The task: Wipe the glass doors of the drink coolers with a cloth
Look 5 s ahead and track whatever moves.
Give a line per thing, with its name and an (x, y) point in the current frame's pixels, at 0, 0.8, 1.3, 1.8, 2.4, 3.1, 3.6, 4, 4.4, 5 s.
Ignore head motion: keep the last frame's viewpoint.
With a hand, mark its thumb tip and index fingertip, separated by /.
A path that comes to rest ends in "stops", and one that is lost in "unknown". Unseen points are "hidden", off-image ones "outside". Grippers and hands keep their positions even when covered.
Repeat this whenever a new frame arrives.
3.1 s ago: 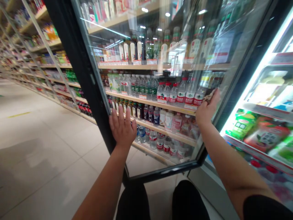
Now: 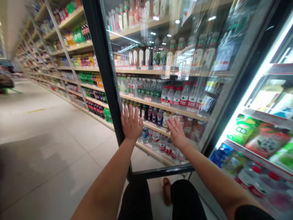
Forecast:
small beige cloth: (172, 122) (156, 123) (169, 118) (163, 125) (162, 124) (161, 132) (174, 123) (181, 131) (191, 131) (200, 132)
black-framed glass cooler door: (168, 87) (164, 87) (167, 86) (164, 85) (162, 86) (161, 86) (162, 85) (163, 85) (164, 85) (166, 87)
left hand: (141, 118)/(137, 108) (141, 119)/(136, 109) (142, 134)/(140, 125) (141, 133)/(139, 125) (141, 133)/(138, 125) (141, 133)/(137, 125) (141, 133)/(138, 125) stops
right hand: (173, 130)/(167, 121) (159, 131)/(150, 125) (170, 126)/(165, 118) (164, 132)/(159, 124) (164, 132)/(159, 124) (166, 136)/(162, 128) (174, 131)/(177, 120) (178, 137)/(182, 127) (188, 134)/(195, 125) (199, 133)/(209, 126)

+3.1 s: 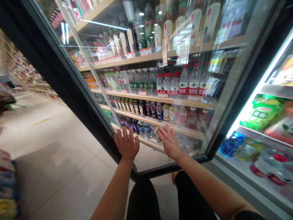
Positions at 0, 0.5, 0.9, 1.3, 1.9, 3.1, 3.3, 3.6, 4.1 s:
small beige cloth: (159, 133) (174, 120) (183, 127) (195, 126) (207, 124) (204, 112) (206, 106) (201, 114) (187, 116)
right hand: (166, 137)/(159, 129) (175, 129)/(176, 117) (180, 135)/(184, 123) (193, 130)/(201, 118) (206, 126)/(217, 116) (202, 119)/(209, 104) (204, 115)/(212, 99) (200, 120)/(206, 106) (185, 123)/(188, 109)

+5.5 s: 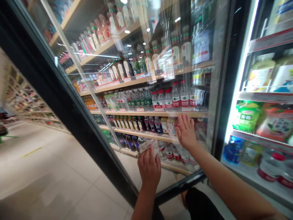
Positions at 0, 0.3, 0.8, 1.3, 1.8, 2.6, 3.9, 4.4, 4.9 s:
small beige cloth: (148, 147) (132, 144) (126, 137) (119, 139) (122, 136) (139, 134) (152, 131) (160, 121) (165, 117)
left hand: (156, 155)/(152, 147) (143, 150)/(139, 141) (140, 144)/(132, 134) (133, 146)/(125, 136) (138, 143)/(129, 133) (150, 143)/(146, 133) (159, 140)/(159, 129) (168, 130)/(171, 118) (172, 128)/(175, 116)
right hand: (178, 129)/(181, 118) (179, 131)/(181, 122) (180, 132)/(181, 122) (180, 132)/(180, 122) (180, 132)/(180, 122) (181, 133)/(180, 122) (181, 133)/(182, 123) stops

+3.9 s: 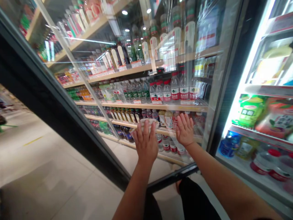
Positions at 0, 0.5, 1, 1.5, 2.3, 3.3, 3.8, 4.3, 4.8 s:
small beige cloth: (146, 125) (155, 115) (161, 110) (160, 108) (130, 118) (137, 131) (147, 134) (163, 127) (155, 132)
left hand: (154, 134)/(154, 123) (163, 124)/(167, 112) (168, 122)/(172, 109) (167, 121)/(172, 108) (140, 127)/(138, 113) (146, 140)/(143, 129) (146, 152)/(141, 140) (140, 141)/(133, 133) (140, 141)/(133, 134)
right hand: (177, 127)/(179, 117) (177, 127)/(178, 117) (177, 128)/(178, 118) (178, 129)/(177, 119) (179, 131)/(179, 122) (178, 133)/(181, 123) (153, 144)/(146, 134) (162, 137)/(153, 132) (153, 141)/(150, 138)

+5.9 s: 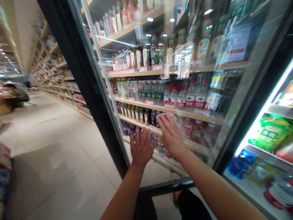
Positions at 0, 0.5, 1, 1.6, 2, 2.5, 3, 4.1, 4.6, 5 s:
small beige cloth: (164, 119) (178, 117) (187, 121) (194, 120) (201, 124) (215, 130) (213, 132) (175, 122) (160, 117) (164, 142)
right hand: (166, 134)/(160, 123) (175, 130)/(173, 118) (184, 130)/(184, 119) (192, 127)/(194, 114) (200, 128)/(204, 115) (217, 126)/(223, 115) (217, 129)/(225, 120) (174, 133)/(170, 122) (164, 131)/(155, 118) (168, 151)/(158, 143)

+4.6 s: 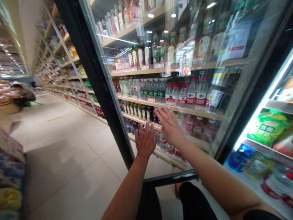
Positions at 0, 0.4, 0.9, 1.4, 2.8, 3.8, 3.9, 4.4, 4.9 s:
small beige cloth: (162, 112) (165, 136) (180, 127) (193, 128) (215, 127) (181, 117) (177, 115) (161, 120) (161, 120)
right hand: (165, 125)/(157, 113) (169, 144)/(160, 137) (181, 139)/(174, 130) (188, 138)/(190, 128) (216, 124)/(223, 116) (180, 127)/(178, 116) (177, 127)/(173, 116) (163, 131)/(155, 120) (165, 132)/(156, 121)

